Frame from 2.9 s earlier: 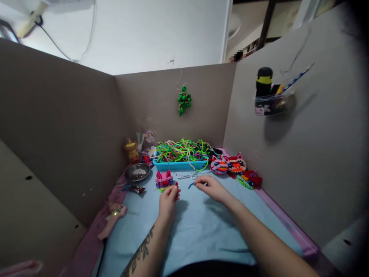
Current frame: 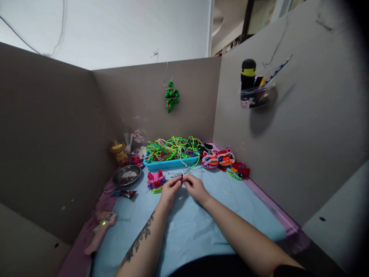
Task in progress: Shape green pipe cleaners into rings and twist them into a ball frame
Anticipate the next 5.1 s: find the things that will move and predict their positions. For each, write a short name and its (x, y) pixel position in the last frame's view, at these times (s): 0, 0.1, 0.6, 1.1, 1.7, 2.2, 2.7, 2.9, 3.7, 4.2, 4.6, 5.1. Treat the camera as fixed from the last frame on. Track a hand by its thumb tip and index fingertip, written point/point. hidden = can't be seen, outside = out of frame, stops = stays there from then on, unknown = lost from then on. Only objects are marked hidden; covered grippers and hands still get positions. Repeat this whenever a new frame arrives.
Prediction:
left hand: (182, 182)/(181, 177) (181, 181)/(181, 178) (181, 182)/(180, 178) (181, 187)/(177, 184) (182, 190)/(180, 183) (182, 183)/(181, 180) (182, 183)/(181, 181) (182, 183)/(182, 183) (183, 186)/(181, 188) (184, 184)/(182, 181) (182, 182)/(182, 186) (184, 185)/(182, 188)
right hand: (187, 182)/(183, 182) (186, 182)/(183, 183) (183, 181)/(185, 183) (182, 185)/(185, 187) (180, 186)/(182, 188) (183, 180)/(186, 183) (182, 184)/(183, 185) (182, 186)/(182, 186) (185, 184)/(180, 176) (185, 183)/(183, 182) (183, 184)/(183, 182) (183, 187)/(182, 182)

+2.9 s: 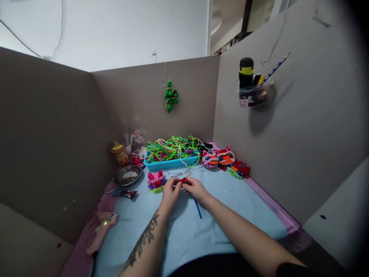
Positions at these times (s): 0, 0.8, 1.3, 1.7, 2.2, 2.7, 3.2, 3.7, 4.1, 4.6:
blue pipe cleaner: (197, 206) hidden hidden (202, 203) (200, 201) (202, 200) (197, 197) (188, 189) (181, 183) (196, 197)
right hand: (182, 186)/(182, 186) (185, 184)/(180, 175) (185, 183)/(183, 182) stops

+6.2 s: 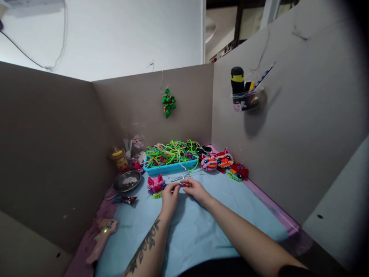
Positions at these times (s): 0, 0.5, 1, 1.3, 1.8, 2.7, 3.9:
left hand: (179, 186)/(180, 185) (182, 186)/(182, 190) (183, 187)/(183, 192) (183, 189)/(182, 185) (183, 189)/(183, 188) (182, 189)/(184, 188) (181, 187)/(181, 188)

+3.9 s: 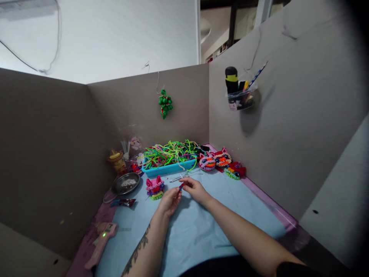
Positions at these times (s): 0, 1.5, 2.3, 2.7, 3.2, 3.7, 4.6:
small red pipe cleaner piece: (182, 186) (182, 187) (184, 186) (184, 187) (183, 184) (177, 184) (166, 180)
blue pipe cleaner: (180, 188) (182, 188) (184, 187) (185, 188) (184, 184) (182, 185) (173, 179)
left hand: (180, 188)/(180, 189) (181, 186)/(183, 191) (182, 187)/(182, 186) (184, 192)/(184, 188) (183, 188)/(181, 183) (178, 186)/(176, 183) (167, 183)/(165, 180)
right hand: (183, 187)/(180, 183) (183, 185)/(183, 185) (186, 183)/(186, 184) (185, 184)/(186, 186) (186, 181)/(186, 182) (188, 179)/(186, 175) (186, 177)/(184, 178)

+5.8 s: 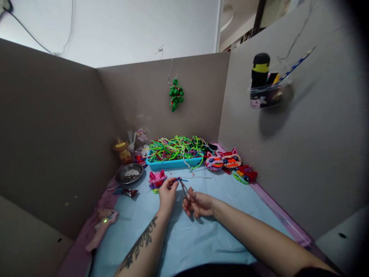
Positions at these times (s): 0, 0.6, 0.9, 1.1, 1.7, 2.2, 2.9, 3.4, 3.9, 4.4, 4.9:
small red pipe cleaner piece: (178, 179) (178, 180) (176, 178) (175, 177) (170, 176) (170, 177) (176, 180) (181, 182) stops
small metal scissors: (187, 193) (188, 193) (188, 189) (189, 189) (194, 176) hidden hidden (189, 179) stops
right hand: (188, 185)/(185, 205) (189, 184)/(187, 204) (189, 185)/(188, 200) (190, 183)/(184, 198) (197, 181)/(198, 182) (179, 183)/(178, 182) (177, 177)/(177, 181) (184, 179)/(184, 182) (184, 178)/(184, 181) (184, 178)/(185, 181) (181, 181)/(180, 181)

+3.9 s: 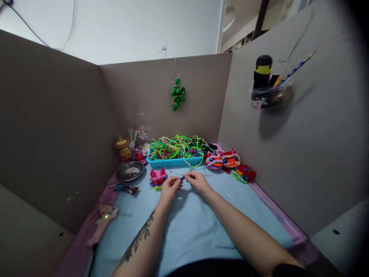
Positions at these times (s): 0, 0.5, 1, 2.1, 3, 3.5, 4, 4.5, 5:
left hand: (182, 179)/(180, 180) (182, 180)/(182, 181) (185, 182)/(180, 178) (171, 176)/(170, 175) (171, 177)/(171, 175) (172, 177)/(171, 176) (180, 179)/(180, 177) (181, 180)/(180, 181) (182, 180)/(182, 182)
right hand: (185, 176)/(185, 179) (185, 175)/(186, 179) (182, 179)/(181, 179) (179, 194)/(178, 195) (180, 196)/(178, 197) (179, 195)/(177, 197) (185, 180)/(183, 177) (184, 181)/(183, 176) (184, 178)/(186, 182)

